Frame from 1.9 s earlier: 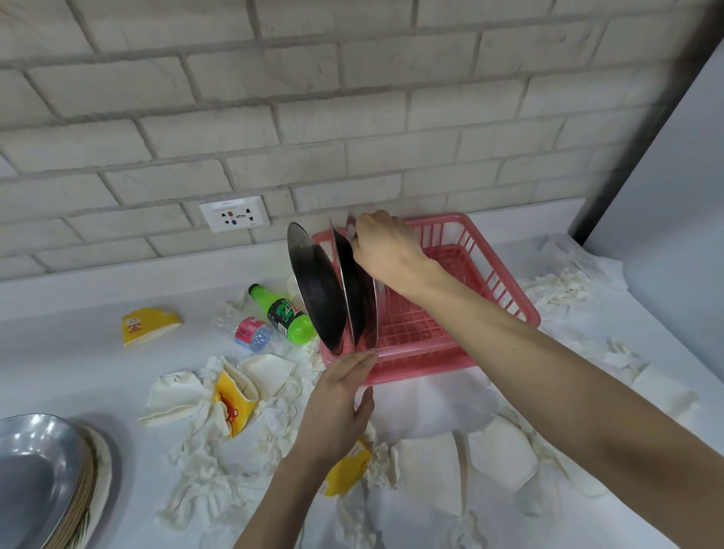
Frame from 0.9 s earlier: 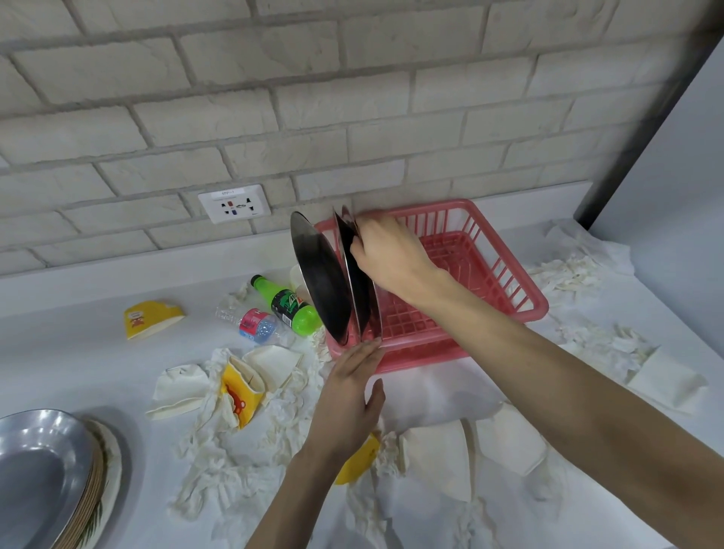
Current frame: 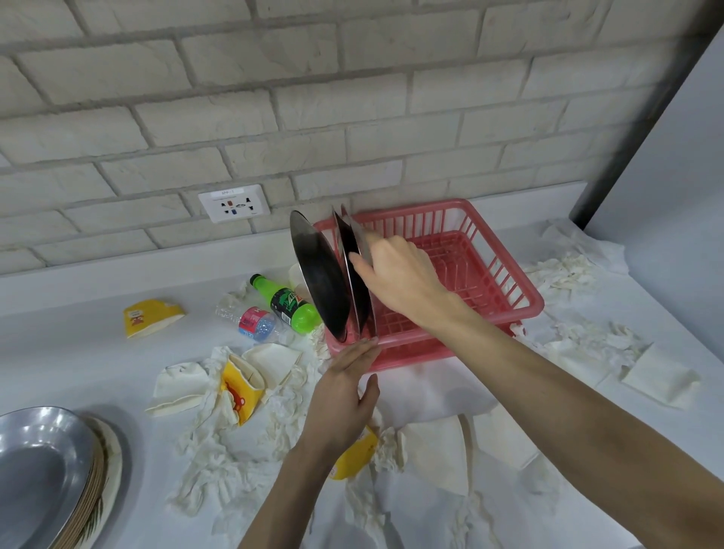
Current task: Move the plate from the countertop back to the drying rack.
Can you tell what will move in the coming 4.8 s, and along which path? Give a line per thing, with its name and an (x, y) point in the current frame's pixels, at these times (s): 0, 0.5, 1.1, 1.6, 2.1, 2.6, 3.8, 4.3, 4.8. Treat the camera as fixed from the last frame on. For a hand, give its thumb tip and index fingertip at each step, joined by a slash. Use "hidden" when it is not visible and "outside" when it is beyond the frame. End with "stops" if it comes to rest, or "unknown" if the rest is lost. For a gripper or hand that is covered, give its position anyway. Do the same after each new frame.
steel plate: (25, 479) (25, 479) (25, 479) outside outside (60, 427) (488, 292) (422, 251) (405, 262)
left hand: (374, 373)/(382, 342) (280, 401)/(298, 387) outside outside outside (47, 484)/(44, 481) (396, 377)/(405, 338) (398, 373)/(402, 333) (398, 370)/(403, 331)
right hand: (353, 248)/(363, 236) (281, 324)/(282, 332) (91, 486)/(115, 495) (71, 480)/(85, 493) (65, 461)/(92, 473) (154, 365)/(134, 362) (534, 214)/(547, 235) (428, 187)/(434, 196) (406, 205)/(402, 206)

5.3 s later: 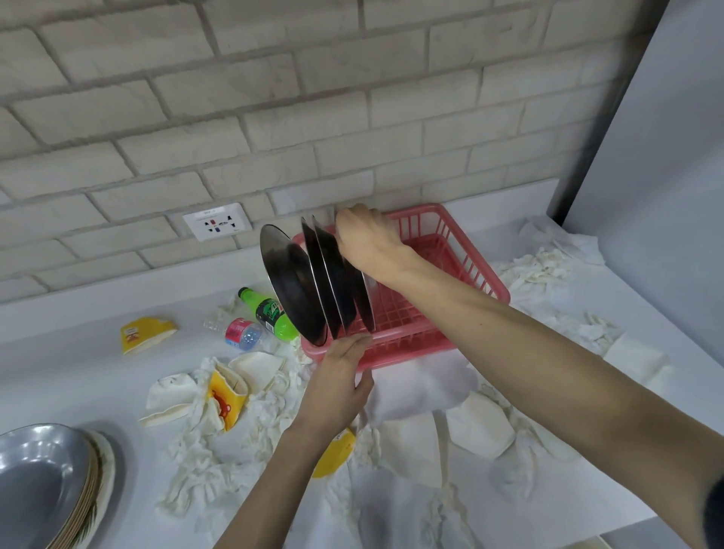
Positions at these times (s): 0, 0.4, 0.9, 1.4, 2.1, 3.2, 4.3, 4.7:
steel plate: (25, 491) (25, 491) (25, 491) (25, 491) (12, 517) (118, 440) (447, 365) (444, 239)
left hand: (366, 366)/(372, 332) (364, 367)/(371, 333) (359, 368)/(371, 337) (266, 386)/(278, 375) outside outside (370, 415)/(380, 414) (385, 358)/(401, 326)
right hand: (351, 229)/(347, 224) (345, 235)/(343, 233) (331, 230)/(347, 240) (235, 326)/(253, 337) (40, 497)/(62, 501) (133, 412)/(125, 403) (468, 293)/(490, 317) (473, 169)/(496, 184)

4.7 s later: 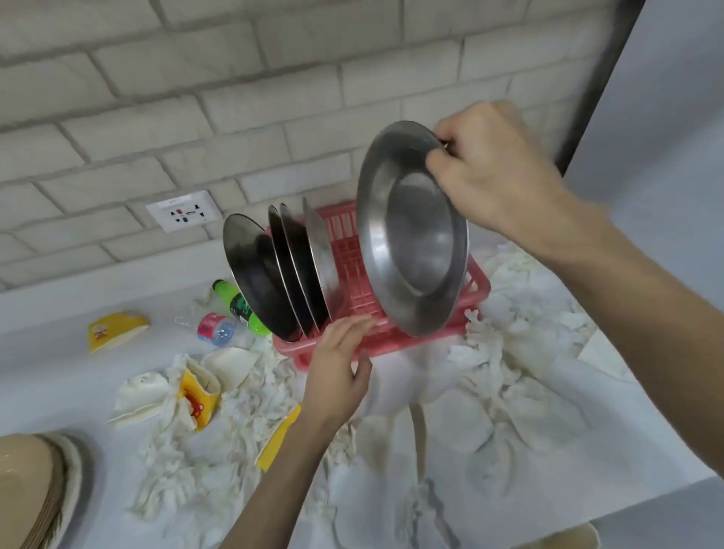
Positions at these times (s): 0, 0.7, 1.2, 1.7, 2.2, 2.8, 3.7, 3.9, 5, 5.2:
steel plate: (414, 230) (349, 253) (340, 263) (337, 260) (332, 250) stops
beige plate: (9, 496) (9, 496) (9, 496) (9, 496) (9, 496) (9, 496) (8, 522) outside (92, 411) (151, 377)
left hand: (358, 354)/(375, 320) (359, 368)/(367, 325) (354, 366)/(367, 342) (349, 365)/(364, 349) (336, 357)/(352, 347) (125, 469)/(151, 446) outside outside outside (44, 460)/(57, 445)
right hand: (440, 153)/(465, 169) (341, 199)/(340, 188) (332, 210)/(329, 210) (317, 203)/(329, 214) (320, 192)/(333, 180) (102, 395)/(126, 399) (28, 484)/(50, 471) (26, 483)/(50, 475) (78, 370)/(76, 369) (129, 340)/(134, 343)

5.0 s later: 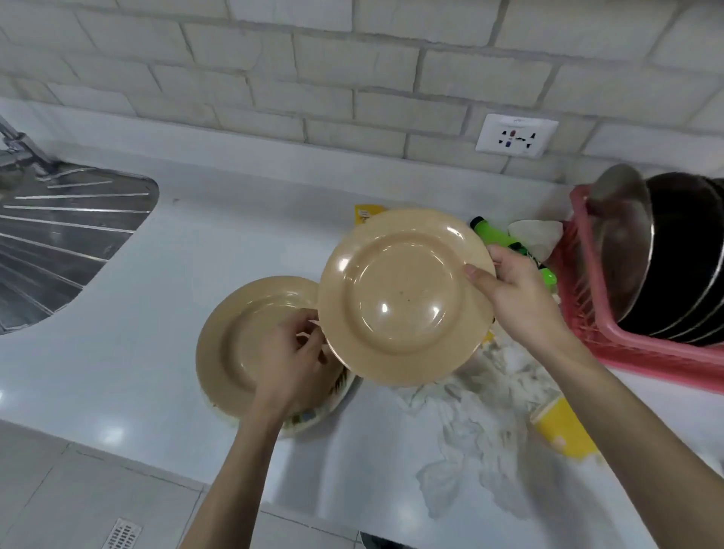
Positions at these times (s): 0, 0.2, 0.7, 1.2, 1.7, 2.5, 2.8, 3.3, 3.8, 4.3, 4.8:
beige plate: (406, 297) (489, 297) outside outside outside outside outside outside outside stops
left hand: (323, 326)/(336, 325) (391, 325)/(411, 319) outside/(721, 420) outside outside outside outside outside outside (474, 426)/(497, 419) (234, 367)/(197, 356)
right hand: (466, 264)/(459, 261) (570, 265)/(565, 270) outside outside outside outside outside outside outside (548, 397)/(560, 414) (371, 369)/(363, 352)

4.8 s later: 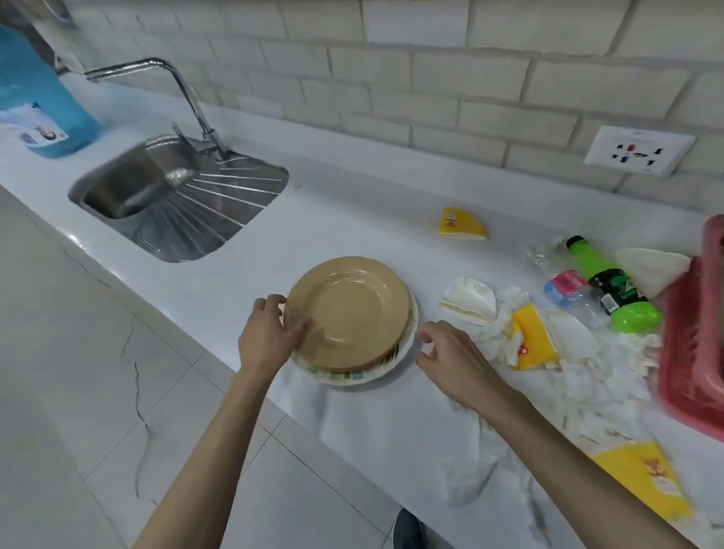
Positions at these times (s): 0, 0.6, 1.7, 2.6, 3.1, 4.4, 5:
beige plate: (347, 311) (342, 303) outside outside outside outside outside
left hand: (308, 318)/(285, 304) (304, 294)/(276, 299) outside/(691, 448) outside outside outside outside
right hand: (416, 348)/(414, 334) (392, 334)/(395, 317) outside unknown

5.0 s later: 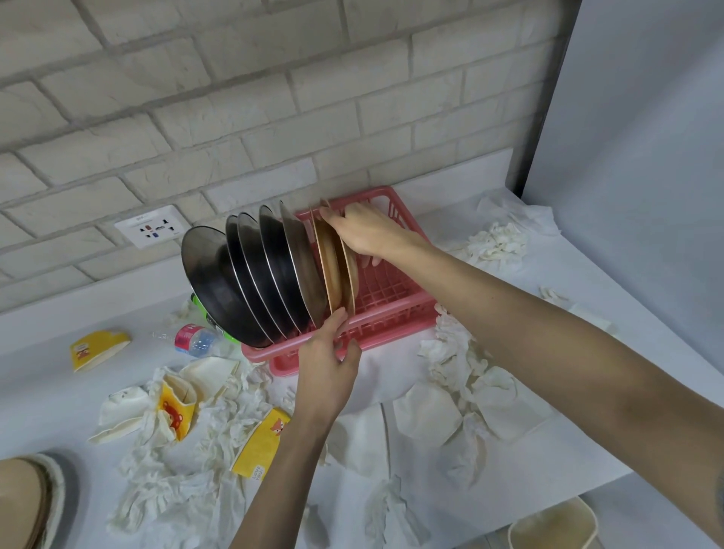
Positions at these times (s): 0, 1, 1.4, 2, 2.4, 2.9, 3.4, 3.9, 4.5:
beige plate: (10, 506) (10, 506) (10, 506) outside outside (128, 434) (365, 361) (446, 234) (368, 228)
left hand: (348, 339)/(341, 302) (124, 442)/(137, 443) outside outside outside (24, 480)/(13, 457) (299, 407)/(299, 386) (362, 360)/(364, 319) (361, 355)/(361, 316)
right hand: (322, 206)/(345, 242) (138, 418)/(146, 429) (24, 514)/(31, 526) (31, 505)/(48, 510) outside/(25, 484) (132, 403)/(109, 395) (366, 300)/(360, 310) (490, 174)/(506, 186) (372, 172)/(372, 168)

